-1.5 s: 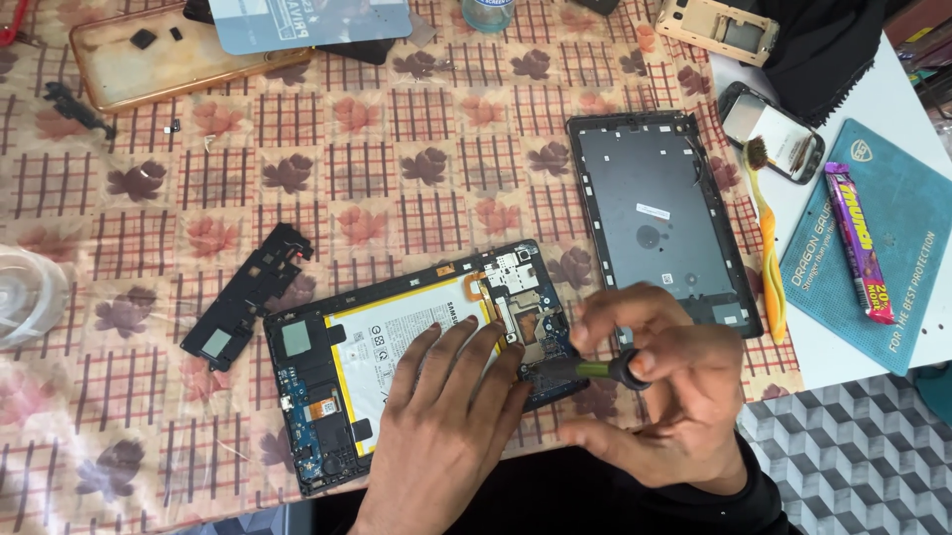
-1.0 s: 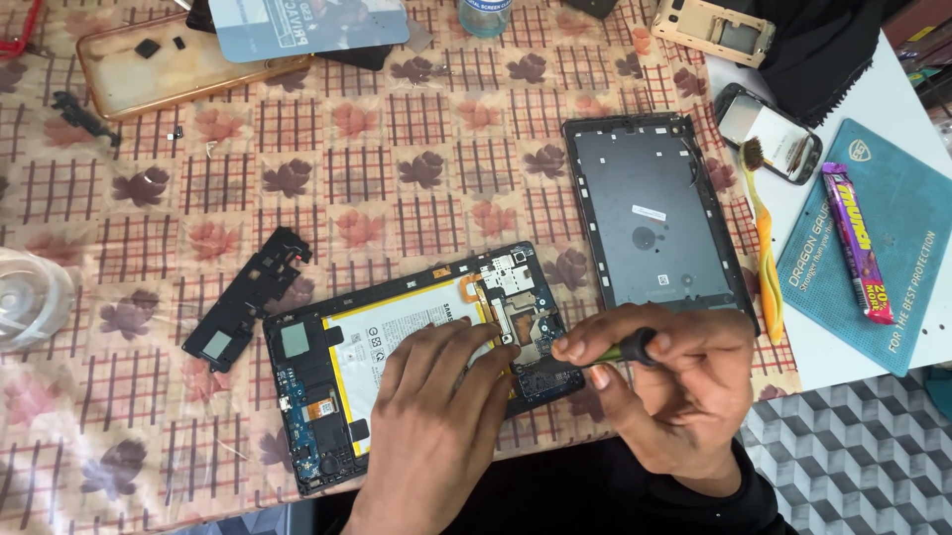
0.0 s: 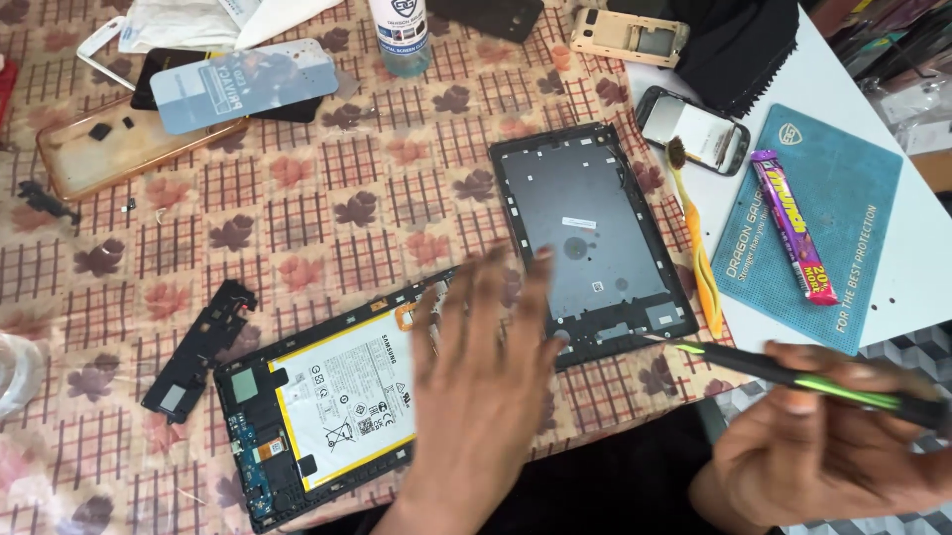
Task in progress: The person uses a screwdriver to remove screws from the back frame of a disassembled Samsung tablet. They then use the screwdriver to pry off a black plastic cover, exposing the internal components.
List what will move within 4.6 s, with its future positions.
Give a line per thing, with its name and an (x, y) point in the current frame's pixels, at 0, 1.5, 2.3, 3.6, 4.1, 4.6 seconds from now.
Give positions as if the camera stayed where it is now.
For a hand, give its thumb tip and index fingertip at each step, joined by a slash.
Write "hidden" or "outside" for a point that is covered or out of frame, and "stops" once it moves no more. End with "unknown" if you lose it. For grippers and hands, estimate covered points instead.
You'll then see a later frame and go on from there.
black and green screwdriver: (811, 383) (526, 357) (509, 353) (534, 357) (554, 353) (739, 340)
opened Samsung tablet with exposed battery: (372, 394) (350, 399) (351, 402) (357, 394) (363, 392) (368, 395)
left hand: (564, 344)/(532, 262) (495, 403)/(452, 330) (494, 402)/(452, 331) (444, 374)/(458, 352) (475, 365)/(471, 358) (547, 301)/(561, 277)
right hand: (821, 381)/(932, 402) (526, 371)/(579, 339) (500, 378)/(534, 331) (525, 392)/(587, 349) (557, 366)/(616, 340) (726, 351)/(891, 385)

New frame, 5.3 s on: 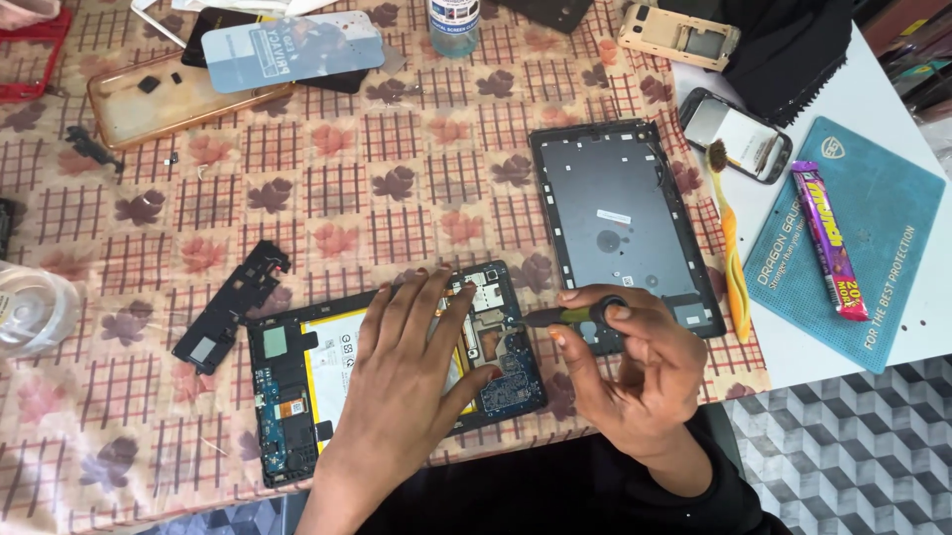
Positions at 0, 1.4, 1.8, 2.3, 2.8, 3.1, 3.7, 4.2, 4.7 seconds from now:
black and green screwdriver: (573, 315) (578, 334) (572, 333) (581, 325) (653, 320) (755, 337) (716, 347) (670, 338) (644, 319)
opened Samsung tablet with exposed battery: (394, 372) (390, 382) (395, 380) (393, 379) (400, 377) (403, 383) (404, 378) (422, 353) (423, 307)
left hand: (494, 369)/(464, 286) (503, 336)/(510, 325) (504, 337)/(508, 322) (505, 346)/(510, 327) (512, 349)/(511, 328) (568, 311)/(561, 294) (541, 409)/(490, 273) (536, 392)/(530, 266) (500, 321)/(500, 287)
right hand: (561, 333)/(622, 306) (568, 348)/(635, 318) (566, 349)/(621, 314) (572, 342)/(638, 316) (639, 330)/(746, 328) (745, 345)/(906, 373) (692, 351)/(836, 389) (634, 334)/(746, 361) (614, 321)/(725, 315)

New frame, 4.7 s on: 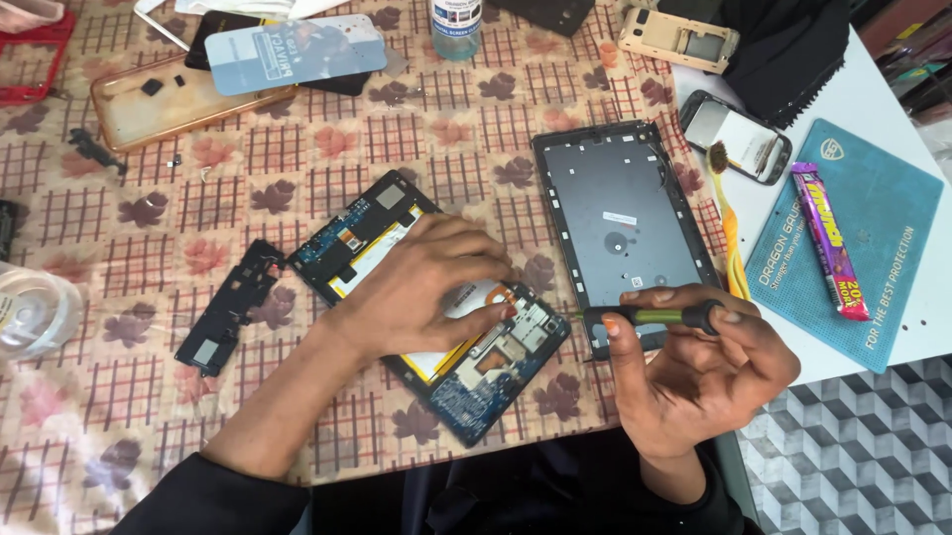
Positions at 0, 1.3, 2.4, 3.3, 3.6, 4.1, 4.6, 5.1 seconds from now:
black and green screwdriver: (649, 315) (615, 339) (603, 340) (613, 348) (616, 345) (655, 351) (690, 338) (677, 349)
left hand: (505, 319)/(504, 286) (495, 325)/(496, 303) (514, 353)/(521, 332) (541, 363)/(549, 347) (544, 364)/(546, 352) (550, 365)/(547, 355) (545, 365)/(551, 344) (537, 344)/(547, 320)
right hand: (618, 318)/(729, 310) (598, 333)/(682, 314) (596, 357)/(659, 316) (610, 371)/(675, 338) (614, 356)/(689, 337) (662, 347)/(710, 329) (731, 321)/(811, 324) (678, 341)/(771, 343)

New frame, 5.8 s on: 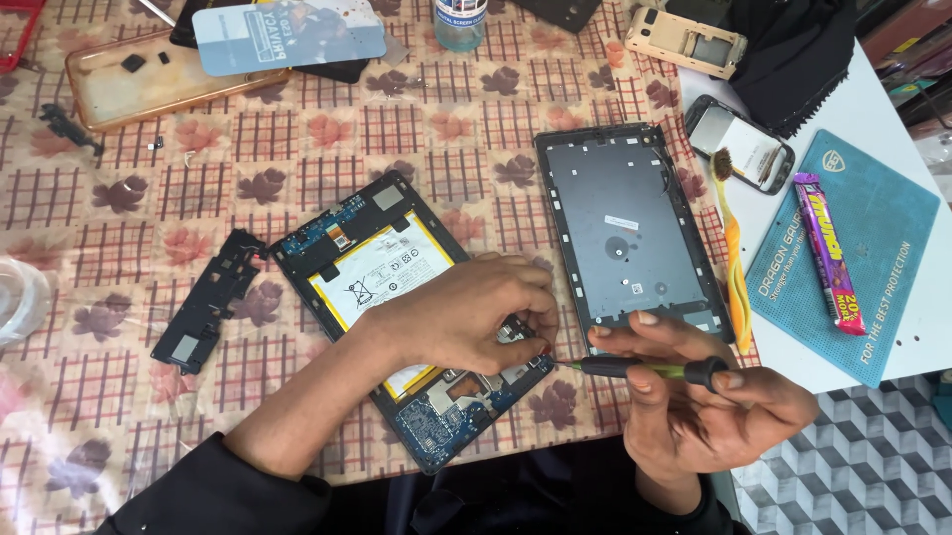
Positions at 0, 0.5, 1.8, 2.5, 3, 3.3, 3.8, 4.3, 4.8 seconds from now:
black and green screwdriver: (647, 369) (618, 360) (707, 357) (615, 346) (622, 346) (618, 345) (583, 333) (591, 327) (593, 327)
left hand: (537, 356)/(532, 342) (536, 357)/(534, 347) (567, 346)/(566, 335) (513, 302)/(521, 286) (515, 323)/(512, 312) (516, 325)/(509, 313) (516, 330)/(516, 320) stops
right hand: (648, 366)/(720, 369) (599, 373)/(684, 347) (718, 366)/(832, 394) (606, 361)/(692, 373) (620, 351)/(698, 342) (617, 350)/(694, 338) (566, 348)/(641, 321) (577, 338)/(650, 299) (580, 340)/(647, 310)

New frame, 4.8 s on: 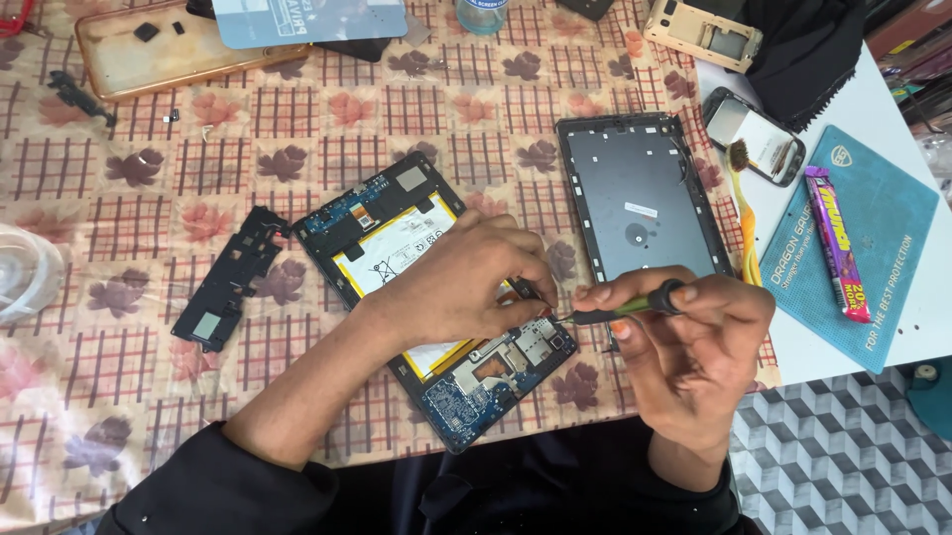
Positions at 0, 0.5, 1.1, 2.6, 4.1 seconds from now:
black and green screwdriver: (625, 308) (629, 317) (630, 308) (642, 321) (629, 312)
left hand: (540, 318)/(540, 308) (544, 319)/(541, 308) (543, 325)/(540, 316) (554, 338)/(553, 324) (532, 278)/(535, 261)
right hand: (609, 321)/(682, 290) (623, 330)/(694, 311) (608, 334)/(690, 298) (637, 336)/(709, 319) (618, 329)/(701, 309)

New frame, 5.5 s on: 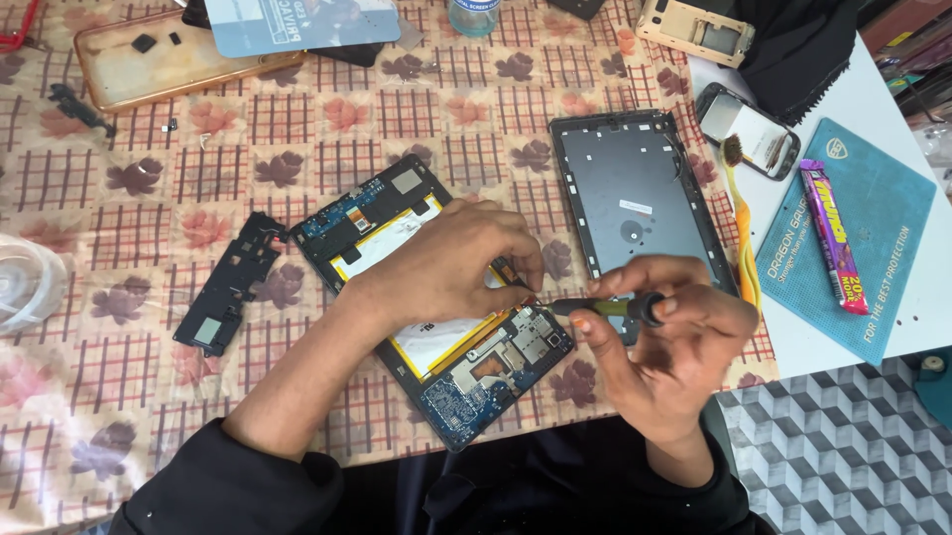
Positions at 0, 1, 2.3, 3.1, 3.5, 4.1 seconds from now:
black and green screwdriver: (602, 308) (608, 301) (619, 304) (627, 303) (640, 304) (682, 326)
left hand: (525, 305)/(524, 289) (523, 307)/(523, 293) (528, 304)/(521, 295) (529, 298)/(524, 294) (528, 321)/(520, 308) (672, 231)/(676, 149)
right hand: (583, 315)/(665, 297) (586, 332)/(664, 300) (606, 321)/(689, 296) (616, 317)/(699, 293) (631, 318)/(723, 307) (654, 338)/(777, 328)

